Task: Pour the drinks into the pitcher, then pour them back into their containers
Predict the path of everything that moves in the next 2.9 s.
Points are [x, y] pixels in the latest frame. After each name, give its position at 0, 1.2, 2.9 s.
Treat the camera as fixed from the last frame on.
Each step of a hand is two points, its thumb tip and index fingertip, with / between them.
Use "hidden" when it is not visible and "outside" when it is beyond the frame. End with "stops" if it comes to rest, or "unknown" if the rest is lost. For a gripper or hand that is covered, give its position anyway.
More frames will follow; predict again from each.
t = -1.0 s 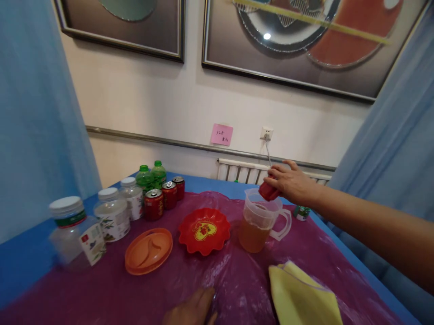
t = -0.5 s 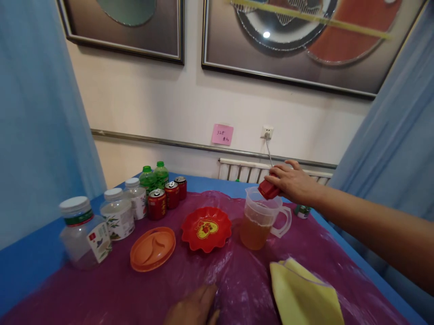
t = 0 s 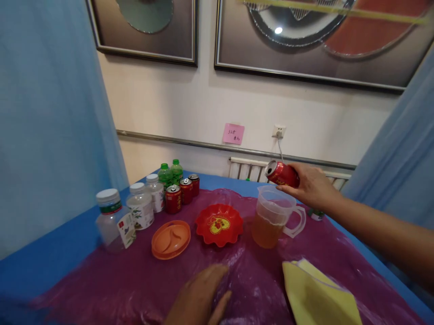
red drink can: [283, 174] [169, 216] [159, 210]
left hand: [222, 293]/[230, 266] [174, 219]/[164, 211] unknown
right hand: [277, 187]/[281, 173] outside/[232, 302] unknown

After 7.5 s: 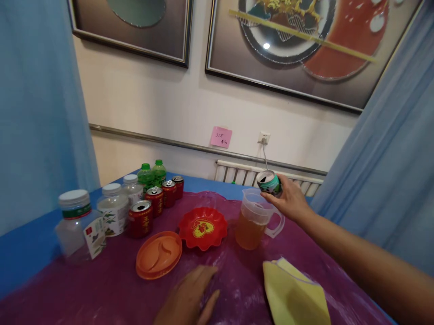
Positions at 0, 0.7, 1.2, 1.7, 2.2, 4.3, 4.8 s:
green drink can: [270, 184] [204, 273] [126, 245] [128, 237] stops
orange pitcher lid: [159, 255] [159, 255] [159, 255] [168, 268] [261, 227] [260, 197] [260, 197]
left hand: [213, 288]/[220, 267] [206, 279]/[202, 243] [136, 243]/[131, 231] [156, 289]/[168, 280] [253, 240]/[248, 244] unknown
right hand: [263, 194]/[268, 180] [207, 305]/[211, 254] [179, 287]/[170, 282] [180, 282]/[181, 282] [237, 259]/[279, 215] [290, 209]/[288, 210] [319, 237]/[323, 243]

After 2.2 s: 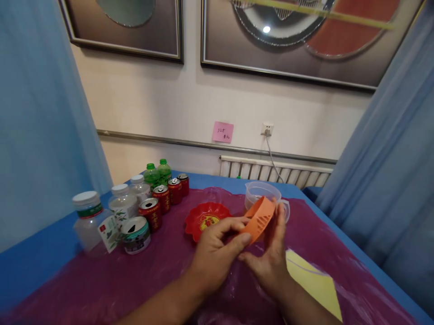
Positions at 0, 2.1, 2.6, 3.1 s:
orange pitcher lid: [258, 220] [262, 189] stops
right hand: [236, 251]/[279, 207] [294, 200]/[292, 201] [326, 227]/[331, 233] [323, 220]/[323, 226]

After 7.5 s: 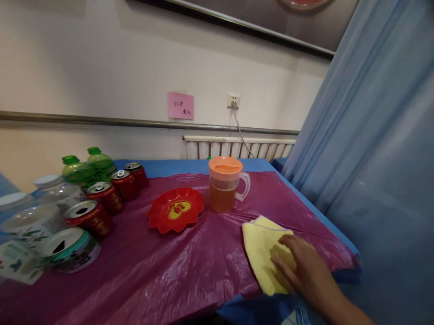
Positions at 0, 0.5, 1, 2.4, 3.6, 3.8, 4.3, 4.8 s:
yellow cloth: [271, 253] [268, 258] [230, 232] [230, 232] [230, 232] [242, 242] [262, 259] [271, 250]
right hand: [277, 258]/[278, 245] [263, 256]/[267, 258] [175, 185]/[164, 198] [197, 160]/[187, 186] [165, 163]/[167, 190] [160, 170]/[171, 190] [261, 225]/[264, 231] [263, 236]/[267, 242]

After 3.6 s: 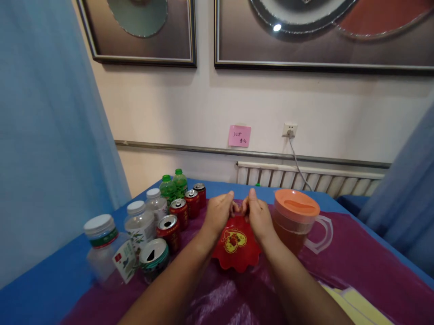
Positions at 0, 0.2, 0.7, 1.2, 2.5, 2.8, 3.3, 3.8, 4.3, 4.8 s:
green drink can: [155, 259] [155, 259] [155, 259] [155, 259] [160, 261] [162, 259] [231, 263] [268, 250] [241, 233] [237, 225]
yellow cloth: [353, 307] outside outside outside outside stops
left hand: [237, 191]/[233, 211] [244, 195]/[238, 209] [289, 240]/[278, 247] outside [169, 267]/[145, 249] [172, 259]/[152, 244] [244, 278]/[222, 247] [273, 274]/[266, 230] [249, 241]/[239, 219] [245, 234]/[234, 214]
right hand: [253, 185]/[246, 212] [246, 192]/[249, 213] [371, 297]/[372, 308] [378, 319]/outside [282, 300]/[276, 305] [281, 289]/[275, 296] [255, 313]/[257, 258] [265, 277]/[270, 229] [286, 249]/[284, 226] [327, 211]/[322, 224]

